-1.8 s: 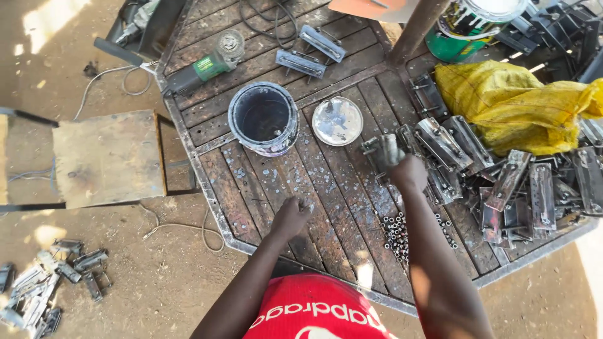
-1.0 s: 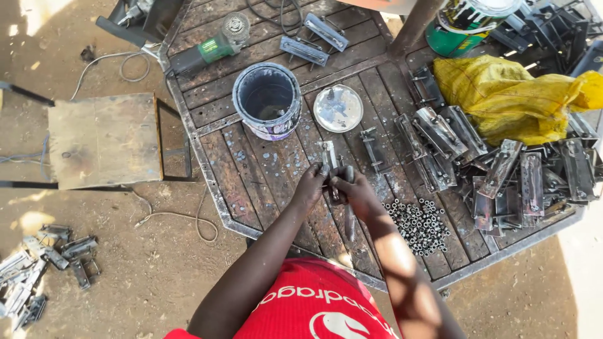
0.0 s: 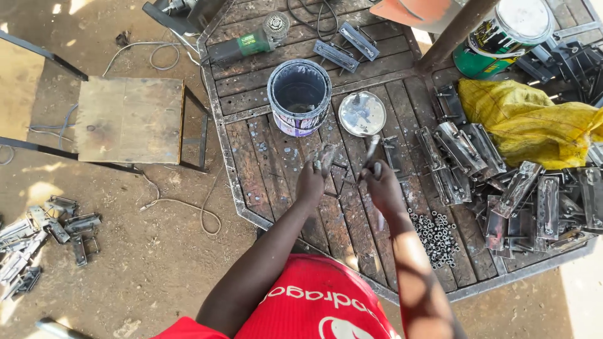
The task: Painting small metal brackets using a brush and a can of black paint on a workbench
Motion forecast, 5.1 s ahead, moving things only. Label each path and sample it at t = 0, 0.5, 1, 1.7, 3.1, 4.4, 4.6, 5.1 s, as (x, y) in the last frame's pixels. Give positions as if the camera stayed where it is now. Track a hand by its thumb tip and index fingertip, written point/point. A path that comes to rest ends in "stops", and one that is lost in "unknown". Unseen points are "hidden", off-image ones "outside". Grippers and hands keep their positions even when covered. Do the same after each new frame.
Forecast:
metal angle bracket with holes: (324, 164) (316, 165) (317, 166) (304, 175) (346, 167) (254, 62) (255, 61) (260, 59)
paint brush: (376, 179) (380, 200) (359, 204) (368, 205) (356, 196) (317, 78) (322, 66) (297, 80)
metal strip with two bolts: (343, 182) (336, 180) (338, 181) (353, 180) hidden hidden hidden (379, 174)
left hand: (322, 165)/(323, 172) (314, 167)/(314, 170) (312, 168)/(313, 171) (299, 170)/(301, 173) (322, 167)/(323, 174) (228, 70)/(232, 75) (226, 68)/(230, 72) (235, 68)/(238, 67)
right hand: (360, 176)/(361, 172) (362, 184)/(362, 181) (340, 185)/(340, 184) (352, 182)/(352, 183) (366, 165)/(367, 168) (321, 59)/(324, 66) (326, 32)/(319, 46) (295, 80)/(293, 71)

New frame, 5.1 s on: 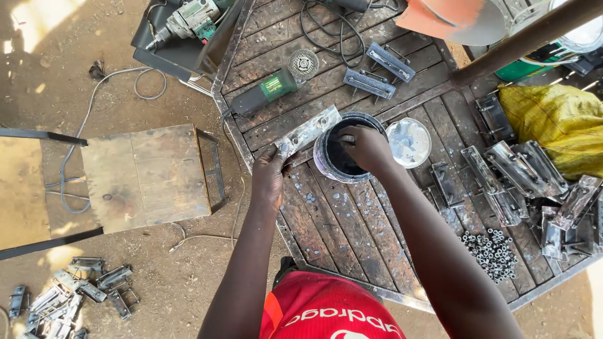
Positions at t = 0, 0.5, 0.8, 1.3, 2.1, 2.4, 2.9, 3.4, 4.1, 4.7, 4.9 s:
metal angle bracket with holes: (308, 132) (308, 138) (311, 141) (315, 156) (327, 201) (336, 199) (345, 202) (364, 218) (371, 219) (372, 226) (370, 224)
paint brush: (347, 141) (347, 138) (356, 139) (374, 137) (386, 126) (383, 133) (369, 191) (388, 195) (401, 206) (425, 198) (436, 191)
left hand: (284, 148)/(285, 144) (284, 151)/(288, 149) (287, 157)/(291, 155) (290, 173)/(293, 170) (312, 219)/(312, 215) (326, 225)/(318, 215) (334, 228)/(327, 217) (346, 240)/(342, 230) (349, 240)/(346, 229) (350, 245)/(348, 233) (348, 246)/(346, 234)
right hand: (346, 143)/(340, 131) (344, 140)/(347, 135) (363, 137)/(362, 133) (383, 136)/(378, 141) (413, 115)/(410, 120) (412, 113)/(400, 130) (375, 168)/(382, 175) (400, 177)/(400, 177) (413, 191)/(409, 192) (439, 184)/(438, 188) (452, 175)/(450, 182)

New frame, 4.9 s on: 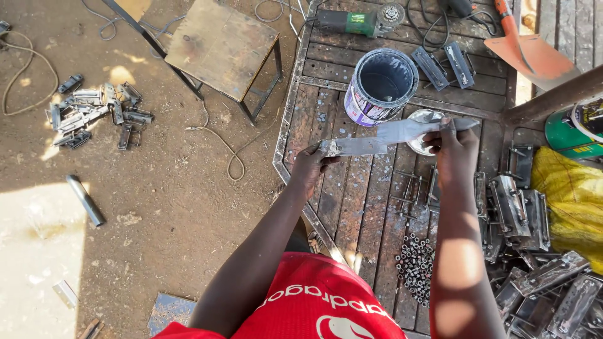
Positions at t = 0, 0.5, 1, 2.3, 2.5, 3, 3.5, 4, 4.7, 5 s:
metal angle bracket with holes: (353, 147) (335, 124) (305, 91) (326, 89) (324, 90) (323, 91) (347, 102) (394, 116) (399, 124) (393, 127)
paint brush: (424, 128) (421, 81) (382, 75) (381, 77) (396, 67) (396, 98) (427, 105) (425, 106) (483, 117) (428, 119)
left hand: (324, 149)/(329, 144) (308, 128)/(312, 125) (281, 95)/(285, 93) (300, 95)/(303, 94) (300, 96)/(302, 95) (299, 95)/(302, 94) (323, 102)/(326, 101) (367, 117)/(373, 111) (367, 122)/(372, 117) (366, 125)/(371, 122)
right hand: (445, 117)/(440, 127) (437, 82)/(432, 83) (381, 76)/(385, 75) (386, 79)/(383, 77) (413, 68)/(407, 69) (410, 100)/(414, 102) (452, 107)/(451, 115) (453, 97)/(448, 107) (515, 111)/(507, 121) (451, 111)/(447, 119)

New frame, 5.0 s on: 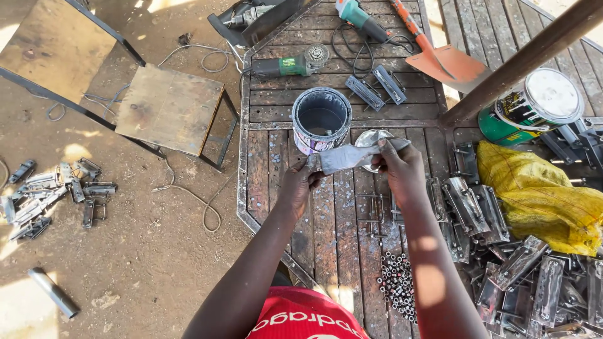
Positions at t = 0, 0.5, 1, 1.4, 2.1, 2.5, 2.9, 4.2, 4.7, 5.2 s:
metal angle bracket with holes: (339, 161) (349, 168) (341, 170) (344, 176) (356, 185) (356, 182) (355, 178) (353, 197) (355, 196) (358, 200)
paint brush: (363, 153) (376, 151) (429, 163) (426, 160) (367, 142) (433, 170) (422, 175) (387, 163) (391, 165) (356, 153)
left hand: (314, 165)/(319, 160) (317, 172)/(322, 166) (312, 172)/(314, 164) (316, 183)/(318, 178) (322, 183)/(325, 180) (320, 181)/(324, 176) (319, 179)/(321, 175) (323, 195)/(325, 188) (325, 192)/(330, 187) (329, 195)/(331, 189)
right hand: (380, 142)/(380, 150) (397, 143)/(396, 150) (450, 155)/(446, 160) (444, 146)/(440, 158) (380, 125)/(379, 136) (455, 158)/(449, 164) (444, 160)/(441, 167) (403, 147)/(399, 166) (404, 149)/(401, 162) (368, 134)/(366, 145)

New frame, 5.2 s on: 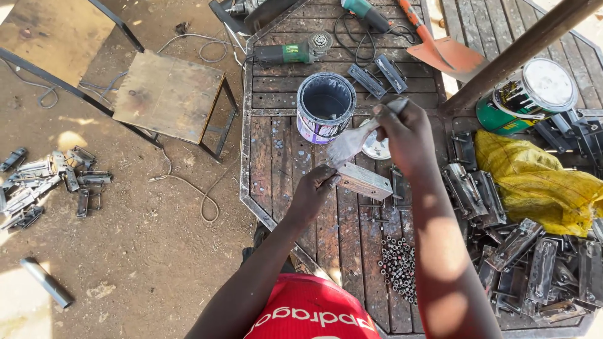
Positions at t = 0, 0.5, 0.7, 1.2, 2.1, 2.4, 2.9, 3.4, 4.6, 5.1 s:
metal angle bracket with holes: (364, 181) (354, 179) (353, 177) (339, 174) (338, 168) (336, 166) (334, 157) (331, 157) (341, 165) (344, 167)
paint brush: (366, 130) (430, 173) (436, 165) (375, 156) (412, 161) (401, 160) (353, 170) (340, 193) (392, 159) (399, 161)
left hand: (335, 175)/(337, 170) (320, 177)/(325, 174) (325, 176)/(321, 166) (311, 174)/(315, 168) (313, 170)/(314, 162) (308, 170)/(309, 162) (309, 169)/(310, 161) (302, 172)/(300, 168) (310, 170)/(311, 163) (318, 170)/(320, 163)
right hand: (378, 110)/(376, 122) (451, 159)/(447, 170) (461, 154)/(457, 161) (395, 145)/(389, 148) (435, 155)/(430, 156) (414, 155)/(409, 155) (363, 197)/(354, 177) (354, 223)/(341, 206) (409, 155)/(406, 164) (426, 159)/(423, 165)

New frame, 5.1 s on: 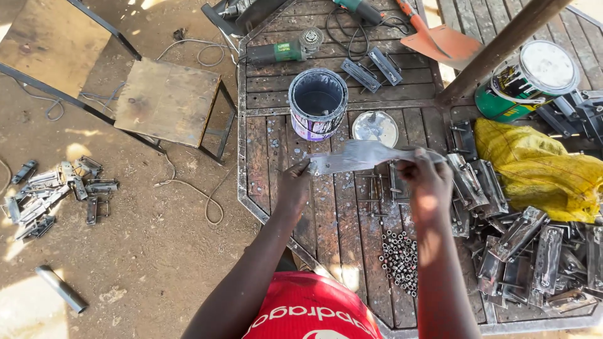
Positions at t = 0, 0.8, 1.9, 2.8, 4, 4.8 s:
metal angle bracket with holes: (339, 163) (356, 193) (333, 184) (292, 198) (280, 70) (289, 82)
paint brush: (393, 153) (360, 139) (398, 186) (357, 178) (322, 93) (309, 100)
left hand: (314, 167)/(315, 159) (332, 190)/(334, 186) (338, 181)/(343, 181) (274, 195)/(280, 200) (252, 80)/(256, 86) (263, 87)/(268, 91)
right hand: (420, 150)/(417, 157) (377, 125)/(370, 137) (349, 182)/(351, 176) (354, 167)/(351, 167) (319, 93)/(323, 92) (311, 108)/(313, 103)

